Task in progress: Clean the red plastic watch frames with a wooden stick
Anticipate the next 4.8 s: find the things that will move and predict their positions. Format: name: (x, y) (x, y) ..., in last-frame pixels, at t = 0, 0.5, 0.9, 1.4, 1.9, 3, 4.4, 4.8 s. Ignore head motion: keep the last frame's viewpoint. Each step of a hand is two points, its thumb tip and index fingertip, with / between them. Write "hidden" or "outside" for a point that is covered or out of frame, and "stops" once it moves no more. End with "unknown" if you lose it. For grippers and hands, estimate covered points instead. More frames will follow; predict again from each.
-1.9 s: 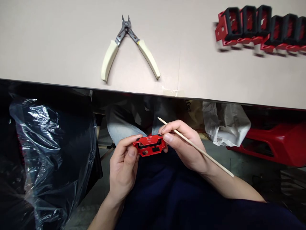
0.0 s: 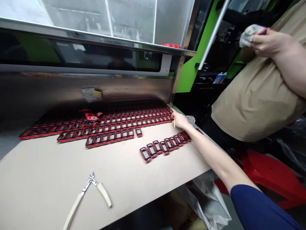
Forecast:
wooden stick: (175, 121) (176, 136) (163, 186) outside outside outside outside outside
red and black watch frame: (173, 116) (164, 125) outside outside outside outside outside outside
right hand: (168, 115)/(170, 111) (161, 131)/(166, 134) unknown

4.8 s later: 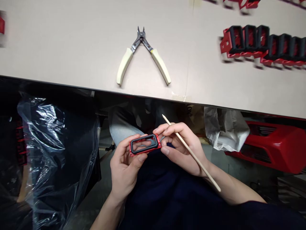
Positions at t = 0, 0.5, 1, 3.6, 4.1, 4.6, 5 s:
wooden stick: (191, 153) (189, 155) (192, 150) hidden hidden hidden (159, 161)
red and black watch frame: (145, 144) (144, 144) (148, 146) hidden hidden (130, 127) outside
red and black watch frame: hidden hidden hidden hidden hidden (100, 137) (112, 140)
left hand: (146, 150)/(138, 136) (145, 149)/(137, 134) (136, 149)/(142, 138) unknown

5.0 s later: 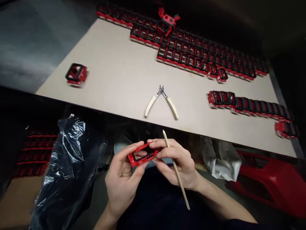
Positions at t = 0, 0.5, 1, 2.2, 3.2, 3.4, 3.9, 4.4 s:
wooden stick: (176, 170) (176, 168) (174, 169) (161, 164) (161, 170) (158, 170) (151, 166) (172, 156)
red and black watch frame: (143, 154) (146, 157) (136, 150) (140, 157) (135, 156) (137, 158) (134, 155) (139, 151)
left hand: (144, 158)/(136, 146) (146, 163)/(138, 148) (136, 155)/(127, 156) (138, 158)/(130, 147) (134, 161)/(125, 145) (137, 162)/(128, 145) (131, 159)/(127, 142) (138, 155)/(135, 140)
right hand: (154, 158)/(156, 160) (159, 163)/(158, 164) (160, 154)/(153, 155) (146, 150)/(144, 154) (139, 152)/(137, 140) (140, 154)/(135, 143) (136, 150)/(132, 144) (148, 133)/(143, 135)

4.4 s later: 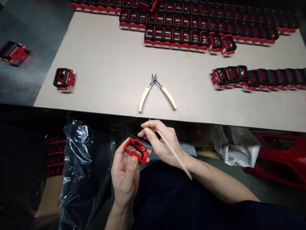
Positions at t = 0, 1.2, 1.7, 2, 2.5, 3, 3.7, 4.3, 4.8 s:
wooden stick: (172, 151) (194, 163) (201, 164) (202, 166) (200, 166) (204, 167) (219, 173) (218, 168) (218, 175)
red and black watch frame: (136, 150) (155, 164) (160, 155) (162, 156) (161, 155) (163, 153) (147, 153) (146, 158) (146, 159)
left hand: (135, 154)/(131, 139) (151, 151)/(158, 148) (149, 157)/(154, 146) (151, 156)/(157, 148) (150, 155)/(157, 149) (153, 155)/(157, 148) (151, 154)/(139, 138) (151, 163)/(135, 145) (153, 163)/(134, 146)
right hand: (143, 130)/(139, 133) (163, 164)/(163, 158) (169, 158)/(171, 154) (171, 162)/(173, 153) (172, 158)/(174, 152) (175, 156)/(178, 151) (184, 163)/(170, 147) (167, 168)/(173, 167) (166, 168)/(170, 170)

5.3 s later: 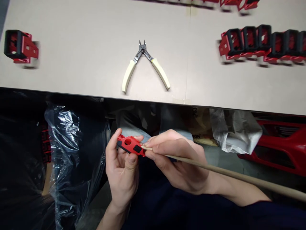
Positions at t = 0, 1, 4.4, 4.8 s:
wooden stick: (215, 169) (217, 176) (273, 178) (253, 163)
red and black watch frame: (131, 145) (133, 144) (213, 130) (189, 137)
right hand: (150, 155)/(151, 159) (149, 156)/(149, 159) (219, 140)/(235, 130) (199, 147)/(216, 126)

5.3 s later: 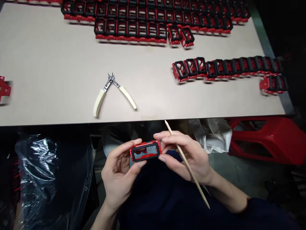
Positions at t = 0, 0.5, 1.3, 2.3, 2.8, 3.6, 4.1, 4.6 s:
wooden stick: (187, 164) (187, 163) (190, 158) (264, 103) (239, 33) (171, 167) (168, 169) (167, 170)
red and black watch frame: (145, 151) (144, 152) (150, 156) (280, 77) (266, 82) (247, 89) stops
red and black watch frame: hidden hidden hidden hidden (252, 1) (145, 145) (136, 159) (136, 158)
left hand: (146, 156)/(133, 143) (144, 156)/(134, 144) (137, 151)/(142, 148) unknown
right hand: (160, 157)/(160, 143) (155, 157)/(159, 143) (158, 148)/(159, 146) (260, 92)/(257, 90) (226, 22)/(232, 15) (151, 154)/(150, 152) (150, 160)/(150, 163) (148, 161)/(149, 163)

